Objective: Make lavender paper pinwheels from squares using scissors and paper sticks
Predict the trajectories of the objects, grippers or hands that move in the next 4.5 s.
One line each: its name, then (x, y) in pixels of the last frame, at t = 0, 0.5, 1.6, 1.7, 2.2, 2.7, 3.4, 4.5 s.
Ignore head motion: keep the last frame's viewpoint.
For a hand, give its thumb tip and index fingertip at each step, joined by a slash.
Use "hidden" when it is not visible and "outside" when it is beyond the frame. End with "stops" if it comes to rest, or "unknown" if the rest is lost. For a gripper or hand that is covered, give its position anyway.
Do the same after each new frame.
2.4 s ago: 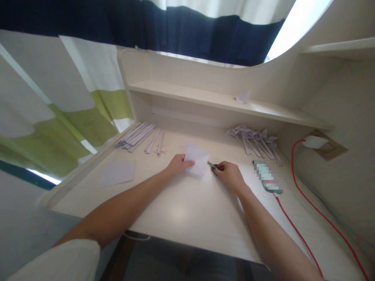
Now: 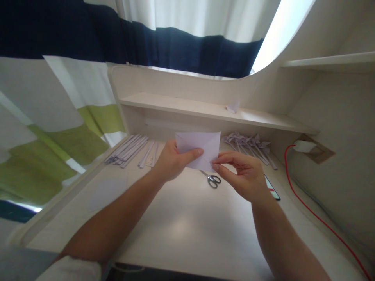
lavender paper square with diagonal cuts: (199, 151) (198, 148) (197, 148) (198, 147) (200, 152) (195, 147) (184, 138) (182, 138)
small black-handled scissors: (211, 179) (211, 179) (211, 179) (211, 179) (211, 179) (209, 175) (203, 166) (220, 178)
left hand: (204, 150)/(202, 145) (204, 149)/(201, 145) (202, 149)/(200, 144) (202, 149)/(199, 144) (205, 153)/(203, 146) (199, 147)/(198, 142) (190, 138)/(188, 133) (186, 136)/(186, 132)
right hand: (216, 166)/(215, 164) (217, 164)/(216, 163) (217, 161)/(219, 159) (216, 162)/(220, 159) (217, 164)/(223, 159) (219, 188)/(218, 187) (207, 173)/(212, 171) (221, 180)/(224, 184)

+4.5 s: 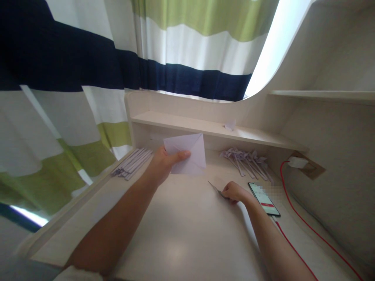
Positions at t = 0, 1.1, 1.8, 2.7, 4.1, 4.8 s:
right hand: (221, 195)/(225, 199) (215, 201)/(224, 195) stops

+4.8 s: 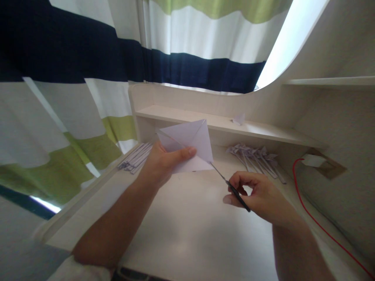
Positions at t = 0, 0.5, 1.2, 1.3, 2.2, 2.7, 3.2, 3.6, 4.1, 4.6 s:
lavender paper square with diagonal cuts: (189, 146) (189, 146) (189, 146) (189, 146) (189, 146) (189, 146) (188, 146) (204, 179) (208, 187) (201, 179)
small black-handled scissors: (230, 186) (230, 186) (231, 186) (231, 186) (230, 185) (230, 185) (230, 187) (243, 164) (242, 181) (233, 185)
left hand: (198, 149)/(195, 140) (197, 149)/(194, 140) (196, 149)/(193, 140) (196, 149)/(193, 139) (197, 150)/(196, 141) (197, 149)/(194, 139) (196, 148)/(193, 139) (207, 181)/(206, 181) (213, 190)/(208, 188) (205, 181)/(201, 181)
right hand: (223, 199)/(234, 196) (224, 200)/(235, 197) (225, 202)/(235, 197) (225, 203)/(234, 197) (224, 200)/(236, 198) (224, 200)/(238, 197) (226, 204)/(234, 197) (232, 172)/(231, 170) (230, 193)/(234, 189) (223, 194)/(227, 193)

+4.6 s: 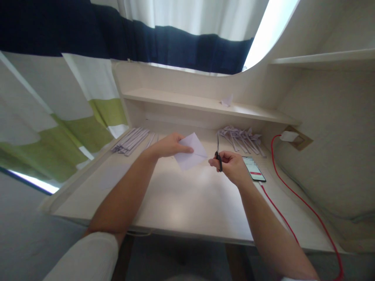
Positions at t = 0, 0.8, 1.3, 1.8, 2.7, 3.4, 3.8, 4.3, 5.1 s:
lavender paper square with diagonal cuts: (190, 151) (189, 157) (183, 154) (181, 151) (202, 128) (197, 132) stops
small black-handled scissors: (218, 155) (196, 185) stops
left hand: (193, 152)/(190, 153) (190, 158)/(190, 159) (187, 155)/(186, 156) (184, 151)/(182, 152) (196, 126)/(201, 128) (200, 134)/(198, 131) stops
right hand: (209, 162)/(213, 162) (205, 192)/(206, 194) (207, 164)/(203, 161) (201, 160)/(197, 160) (217, 141)/(216, 138) (213, 148)/(212, 145) (211, 149)/(217, 138) (212, 150)/(210, 148) (213, 149)/(213, 147)

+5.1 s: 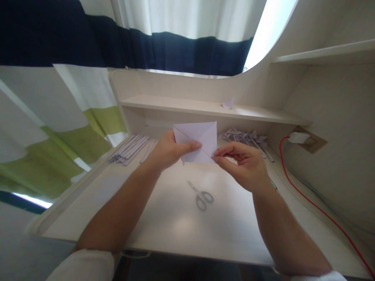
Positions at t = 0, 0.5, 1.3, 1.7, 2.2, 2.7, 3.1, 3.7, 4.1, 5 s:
lavender paper square with diagonal cuts: (197, 143) (197, 143) (198, 143) (188, 153) (175, 200) (186, 168) (164, 125) (169, 119) stops
small black-handled scissors: (200, 196) (200, 196) (200, 196) (200, 196) (202, 198) (210, 187) (231, 166) (219, 158) stops
left hand: (202, 145)/(200, 138) (202, 146)/(200, 138) (202, 146)/(199, 139) (194, 156)/(191, 146) (179, 207)/(179, 191) (195, 175)/(191, 157) (170, 125)/(162, 103) (175, 117)/(170, 110) (175, 118)/(170, 113) (177, 118)/(170, 108)
right hand: (216, 159)/(216, 157) (216, 159)/(216, 157) (216, 158)/(222, 152) (216, 160)/(218, 157) (205, 205)/(208, 202) (211, 193)/(215, 195) (220, 182)/(227, 172) (212, 173)/(220, 167) (212, 171)/(221, 167) (213, 170)/(223, 168)

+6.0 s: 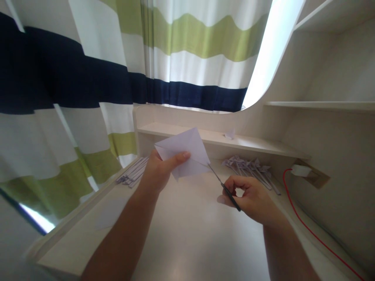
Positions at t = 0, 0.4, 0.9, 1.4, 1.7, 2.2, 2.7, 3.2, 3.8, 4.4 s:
lavender paper square with diagonal cuts: (185, 154) (184, 155) (182, 150) (204, 199) (196, 207) (192, 207) (196, 192) (194, 191) (195, 191) (196, 188)
small black-handled scissors: (224, 187) (224, 188) (222, 188) (207, 226) stops
left hand: (190, 153)/(184, 143) (190, 153)/(185, 146) (186, 150)/(182, 144) (200, 200)/(201, 201) (194, 210)/(193, 210) (195, 206)/(192, 205) (200, 193)/(200, 189) (198, 192)/(200, 188) (200, 191)/(200, 188) (200, 189)/(200, 184)
right hand: (218, 199)/(228, 199) (218, 199)/(229, 199) (217, 200)/(225, 193) (211, 232)/(213, 230) (218, 208)/(214, 205) (209, 216)/(206, 213) (216, 207)/(212, 203) (214, 203)/(210, 201) (214, 203)/(209, 202) (214, 198)/(213, 196)

